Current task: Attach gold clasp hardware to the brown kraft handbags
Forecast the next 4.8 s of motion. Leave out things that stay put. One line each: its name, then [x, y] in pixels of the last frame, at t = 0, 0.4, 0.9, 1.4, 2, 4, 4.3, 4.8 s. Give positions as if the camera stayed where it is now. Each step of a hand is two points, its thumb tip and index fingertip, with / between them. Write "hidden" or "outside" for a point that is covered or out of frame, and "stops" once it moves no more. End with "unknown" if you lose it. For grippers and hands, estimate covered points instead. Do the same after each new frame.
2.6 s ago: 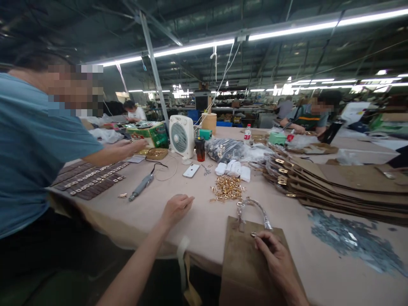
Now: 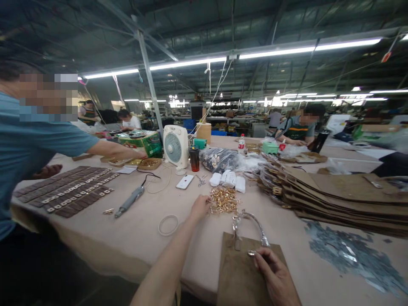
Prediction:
left hand: [210, 204]/[212, 202] [208, 202]/[209, 201] [205, 197]/[205, 197] [207, 211]/[209, 208] [207, 212]/[209, 205] [237, 215]/[240, 207] [233, 201]/[236, 196] [235, 199]/[236, 193]
right hand: [257, 255]/[255, 259] [258, 254]/[257, 258] [259, 256]/[259, 257] [258, 256]/[258, 256] [261, 255]/[259, 256] [259, 248]/[256, 253] stops

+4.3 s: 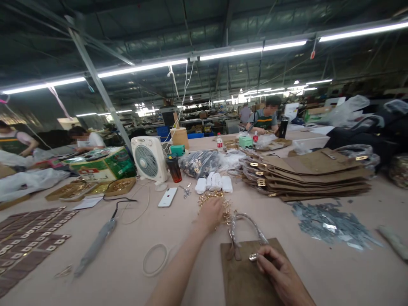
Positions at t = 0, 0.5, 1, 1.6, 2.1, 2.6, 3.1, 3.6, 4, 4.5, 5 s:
brown kraft handbag: [252, 281] [252, 281] [252, 281] [252, 281] [252, 281] outside outside stops
small gold clasp: hidden hidden hidden [218, 194] [223, 197] [272, 245] [275, 248] [274, 246] [271, 247] [268, 244] [270, 248]
left hand: [223, 209]/[225, 202] [224, 204]/[224, 197] [227, 199]/[227, 199] [222, 198]/[218, 195] [226, 199]/[226, 197] [277, 252]/[273, 241] [275, 253]/[276, 240] [274, 253]/[276, 242] [271, 252]/[273, 240] [269, 252]/[266, 235] [272, 254]/[269, 235]
right hand: [259, 256]/[259, 264] [259, 254]/[258, 262] [261, 252]/[260, 259] [279, 247]/[276, 249] [284, 249]/[283, 250] [290, 248]/[285, 243] [282, 252]/[275, 241] [280, 255]/[278, 254] [277, 255]/[274, 254] [273, 253]/[270, 250] [280, 253]/[276, 244]

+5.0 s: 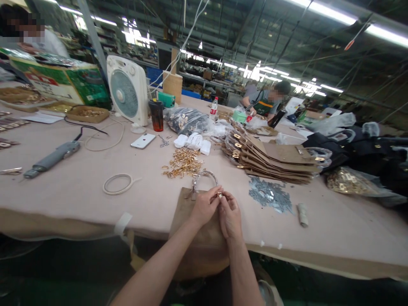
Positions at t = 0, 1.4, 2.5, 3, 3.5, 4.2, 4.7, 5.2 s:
brown kraft handbag: [200, 234] [206, 235] stops
small gold clasp: [220, 195] [227, 198] [229, 203] [229, 199] [230, 198] [229, 199] [230, 200] [231, 204]
left hand: [220, 198]/[223, 187] [224, 201]/[230, 191] [230, 207]/[235, 199] [228, 201]/[231, 194] [229, 200]/[233, 196] [228, 199]/[232, 200] [228, 202]/[233, 198] [230, 206]/[235, 202]
right hand: [226, 198]/[226, 194] [232, 199]/[227, 195] [234, 198]/[230, 206] [233, 201]/[230, 196] [233, 201]/[232, 200] [233, 203]/[232, 203] [236, 202]/[232, 200] [238, 202]/[233, 205]

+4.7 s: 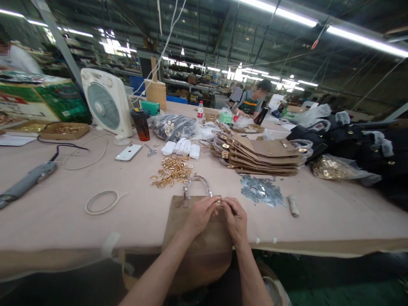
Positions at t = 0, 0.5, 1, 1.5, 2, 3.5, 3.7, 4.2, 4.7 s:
brown kraft handbag: [200, 242] [200, 243] [197, 245] [194, 244] stops
small gold clasp: [219, 202] [220, 206] [222, 212] [219, 204] [211, 203] [207, 206] [206, 206] [203, 208] [202, 208]
left hand: [217, 204]/[222, 199] [219, 208]/[225, 203] [219, 211]/[225, 202] [183, 203]/[176, 191] [191, 207]/[188, 201] [188, 205]/[193, 201] stops
right hand: [224, 204]/[221, 202] [226, 203]/[223, 206] [223, 206]/[218, 206] [219, 206]/[219, 202] [211, 207]/[211, 201] [209, 210]/[208, 205] [208, 210]/[207, 206] [207, 211]/[201, 208] [206, 210]/[202, 206]

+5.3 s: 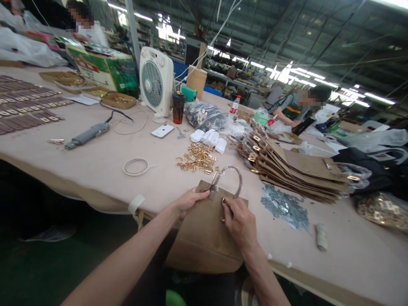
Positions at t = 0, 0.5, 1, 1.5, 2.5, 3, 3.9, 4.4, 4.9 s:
brown kraft handbag: [209, 230] [207, 230] [210, 228] [220, 238] [218, 239] [216, 237] [215, 240] [212, 236] [210, 234]
small gold clasp: hidden hidden hidden hidden hidden hidden [217, 150] [215, 196] [214, 198]
left hand: [211, 194]/[213, 192] [212, 194]/[214, 193] [212, 202]/[209, 184] [216, 201]/[213, 199] [207, 188]/[209, 185] [208, 187]/[209, 184] [207, 186]/[208, 183] stops
right hand: [227, 205]/[223, 201] [228, 209]/[223, 202] [222, 210]/[221, 202] [207, 169]/[206, 169] [205, 163]/[203, 162] [193, 171]/[192, 167] [218, 152]/[219, 148] [216, 202]/[217, 196] [213, 203]/[216, 198]

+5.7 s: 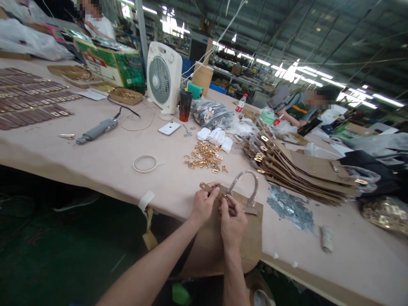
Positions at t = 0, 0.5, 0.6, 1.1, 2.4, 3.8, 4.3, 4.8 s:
brown kraft handbag: [222, 233] [221, 235] [221, 233] [229, 242] [237, 248] [241, 241] [242, 238] [242, 238]
left hand: [217, 188]/[219, 184] [217, 189]/[220, 185] [217, 189]/[220, 185] [217, 191]/[221, 186] [242, 208]/[247, 205] [268, 213]/[274, 213] [273, 224]/[275, 222] [275, 226]/[272, 225]
right hand: [224, 200]/[227, 196] [221, 198]/[222, 194] [221, 198]/[221, 193] [236, 183]/[235, 179] [280, 226]/[282, 218] [276, 219]/[272, 214] stops

